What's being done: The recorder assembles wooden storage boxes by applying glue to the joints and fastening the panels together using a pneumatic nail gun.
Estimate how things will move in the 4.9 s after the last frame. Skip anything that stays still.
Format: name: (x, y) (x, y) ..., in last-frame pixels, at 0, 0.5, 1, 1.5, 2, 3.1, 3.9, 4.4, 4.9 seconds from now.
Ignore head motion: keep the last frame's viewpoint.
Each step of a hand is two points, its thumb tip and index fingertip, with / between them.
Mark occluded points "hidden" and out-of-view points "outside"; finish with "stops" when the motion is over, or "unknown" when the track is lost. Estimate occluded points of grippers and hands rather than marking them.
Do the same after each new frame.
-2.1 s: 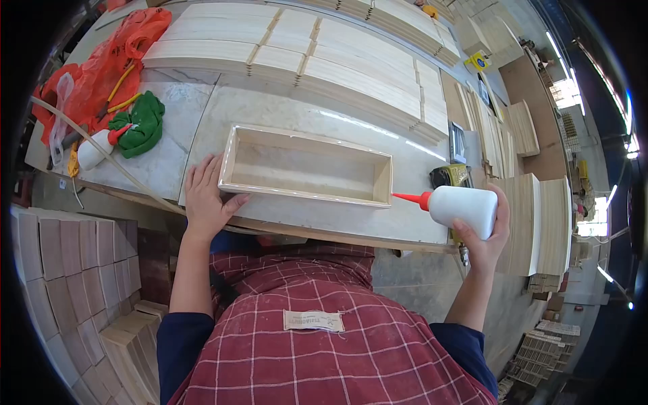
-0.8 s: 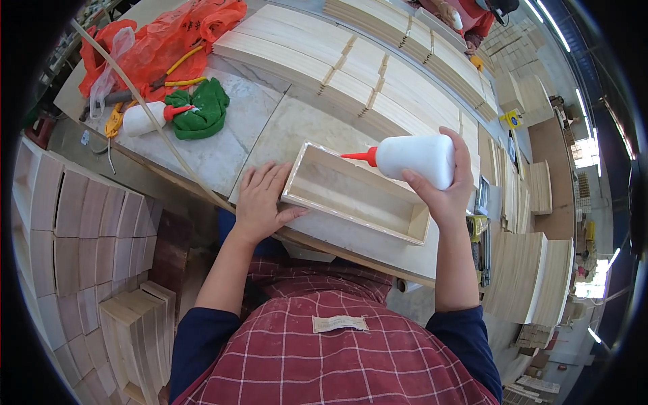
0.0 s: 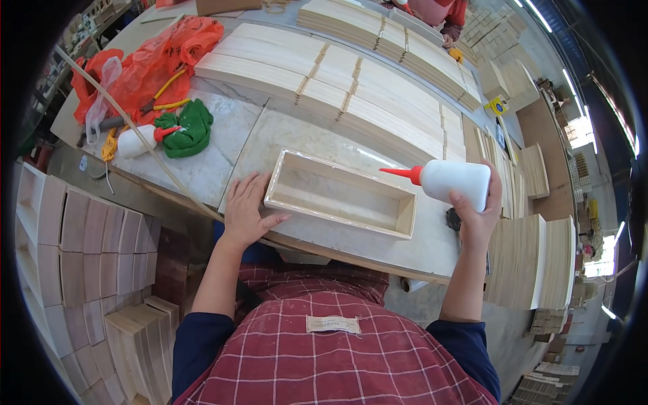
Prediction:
white glue bottle with red nozzle: (451, 182) (358, 143) (242, 106) (245, 118) stops
thin wooden panel: hidden hidden hidden hidden (537, 253) (332, 237) (326, 186) stops
left hand: (288, 219)/(265, 173) (299, 184)/(279, 144) (239, 189)/(236, 177) (222, 189)/(221, 177) (218, 186)/(218, 171) (284, 245)/(279, 203) (289, 205)/(271, 183) stops
right hand: (449, 191)/(481, 163) (397, 139)/(370, 135) (249, 92)/(259, 95) (411, 116)/(415, 107) (527, 278)/(538, 274) (392, 276)/(385, 221) (376, 232)/(372, 179) stops

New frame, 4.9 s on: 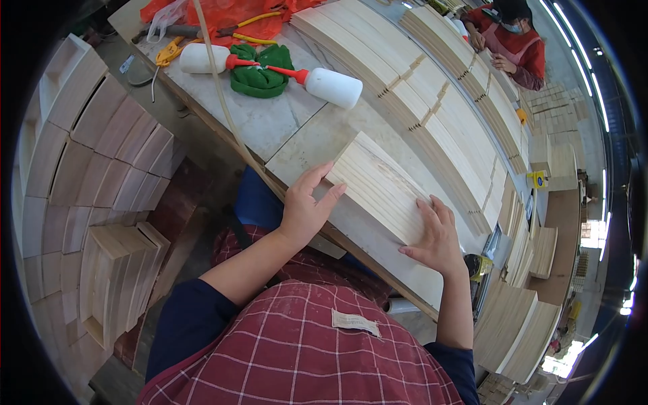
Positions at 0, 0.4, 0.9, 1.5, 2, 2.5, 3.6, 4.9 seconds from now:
thin wooden panel: (381, 186) (388, 192) (390, 204) (391, 203) (391, 204) (389, 201) (394, 203) (387, 202)
yellow-green pneumatic nail gun: (478, 268) (478, 268) (478, 268) (478, 268) (478, 268) (478, 268) (476, 280) (496, 254)
left hand: (341, 188)/(331, 166) (332, 177)/(326, 159) (345, 143)/(342, 130) (341, 141)/(340, 126) (346, 145)/(343, 130) (353, 145)/(345, 119) (418, 250)/(433, 232) (420, 255)/(436, 234)
right hand: (405, 252)/(421, 202) (406, 244)/(427, 202) (438, 238)/(437, 238) (448, 230)/(445, 233) (449, 229)/(445, 233) (448, 220)/(446, 226) (467, 291)/(487, 290) (488, 271)/(487, 261)

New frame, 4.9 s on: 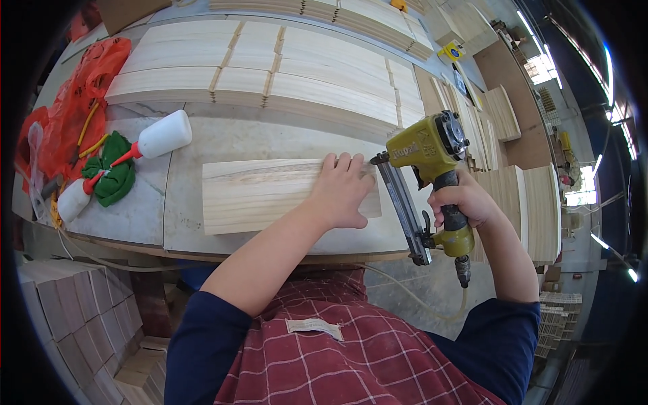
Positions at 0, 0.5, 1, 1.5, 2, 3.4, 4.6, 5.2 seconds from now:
rectangular wooden box frame: (289, 200) (289, 200) (289, 200) (289, 200) (276, 200) (325, 191) stops
thin wooden panel: (289, 192) (290, 193) (289, 192) (289, 192) (277, 193) (325, 186) stops
yellow-green pneumatic nail gun: (430, 180) (432, 181) (439, 234) (435, 236) (427, 229) (434, 233) (401, 179) (405, 177)
left hand: (356, 219)/(360, 187) (357, 216)/(357, 193) (356, 216)/(354, 195) (355, 216)/(353, 195) (333, 238)/(336, 215) (321, 219)/(321, 179) (323, 222)/(327, 164) (327, 223)/(328, 163)
right hand: (434, 201)/(429, 187) (436, 200)/(431, 188) (444, 264)/(441, 255) (436, 266)/(436, 260) (431, 262)/(430, 255) (433, 266)/(429, 253) (409, 201)/(406, 189) (409, 199)/(405, 183)

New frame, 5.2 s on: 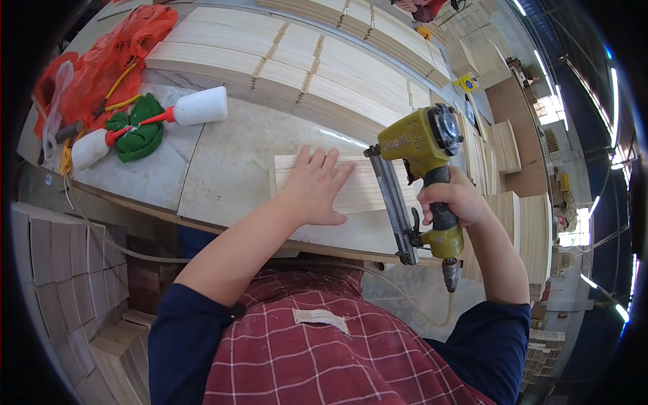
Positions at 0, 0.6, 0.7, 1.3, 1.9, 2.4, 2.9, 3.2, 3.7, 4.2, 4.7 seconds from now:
rectangular wooden box frame: (344, 188) (313, 189) (311, 188) (314, 186) (335, 184) (339, 181) (341, 185) (331, 189) (326, 187) (343, 187) (345, 184)
thin wooden panel: (347, 183) (321, 180) (318, 179) (320, 178) (342, 178) (341, 176) (343, 181) (334, 184) (331, 184) (346, 183) (353, 181)
yellow-green pneumatic nail gun: (420, 177) (342, 236) (339, 238) (340, 233) (327, 169) (325, 167) (435, 209) (377, 210) (333, 195) (414, 198) (454, 200)
left hand: (340, 216)/(350, 161) (284, 229)/(296, 173) (287, 229)/(297, 174) (287, 226)/(300, 175) (290, 228)/(297, 182) (289, 228)/(296, 183) (286, 227)/(289, 171) (285, 224)/(280, 157) (287, 226)/(283, 157) (283, 226)/(282, 161) (334, 227)/(342, 170)
right hand: (422, 196)/(419, 184) (364, 272)/(358, 257) (361, 270)/(355, 255) (366, 270)/(357, 247) (356, 199)/(351, 178) (352, 199)/(347, 180) (433, 235)/(431, 222) (392, 243)/(389, 235) (357, 223)/(356, 212) (420, 230)/(416, 216) (448, 221)/(456, 209)

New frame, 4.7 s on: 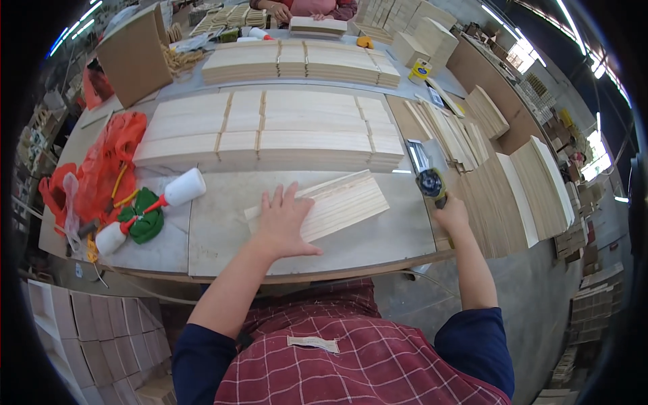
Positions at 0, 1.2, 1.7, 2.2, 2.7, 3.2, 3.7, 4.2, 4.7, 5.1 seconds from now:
rectangular wooden box frame: (319, 213) (200, 191) (213, 211) (260, 213) (259, 212) (258, 217) (258, 216) (253, 213) stops
thin wooden panel: (320, 208) hidden hidden (258, 230) (252, 228) stops
yellow-green pneumatic nail gun: (433, 187) (429, 210) (429, 210) (429, 210) (429, 210) (429, 210) (425, 204) (428, 203) (421, 202) (379, 207)
left hand: (317, 253)/(308, 202) (195, 228)/(210, 189) (196, 224)/(212, 194) (283, 238)/(224, 206) (327, 246)/(314, 198) (324, 243)/(303, 202) (325, 240)/(306, 205) (331, 233)/(317, 209) stops
right hand: (439, 209)/(445, 194) (318, 244)/(307, 191) (287, 247)/(308, 187) (334, 225)/(331, 211) (329, 239)/(324, 224) (343, 231)/(339, 224) (421, 218)/(435, 196) (424, 219)/(439, 194) (430, 218)/(431, 214) (405, 239)/(398, 229)

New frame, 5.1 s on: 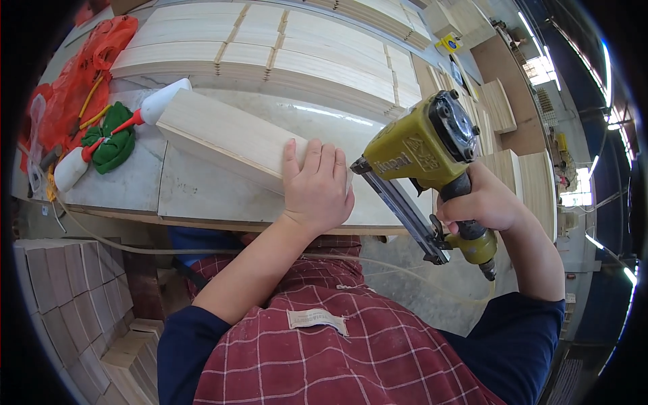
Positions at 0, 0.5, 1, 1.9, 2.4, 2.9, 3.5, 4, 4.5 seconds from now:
rectangular wooden box frame: (253, 143) (252, 143) (251, 142) (255, 147) (253, 146) (258, 145) (295, 134) (305, 131) (311, 131)
thin wooden panel: (245, 164) (245, 164) (244, 164) (246, 167) (245, 168) (252, 165) (293, 139) (301, 140) (326, 147)
yellow-green pneumatic nail gun: (430, 174) (428, 173) (423, 194) (439, 159) (430, 174) (434, 182) stops
left hand: (346, 185)/(339, 152) (344, 184)/(337, 152) (339, 199)/(334, 147) (335, 190)/(333, 148) (341, 200)/(339, 152) (181, 115)/(168, 111) (169, 168)/(179, 158) (215, 182)/(207, 177) (234, 198)/(217, 174)
right hand: (446, 216)/(437, 202) (444, 210)/(436, 200) (440, 241)/(438, 237) (443, 179)/(448, 162) (425, 188)/(444, 170) (339, 185)/(331, 176) (378, 181)/(386, 158) (410, 167)/(404, 164) (400, 172)/(396, 168)

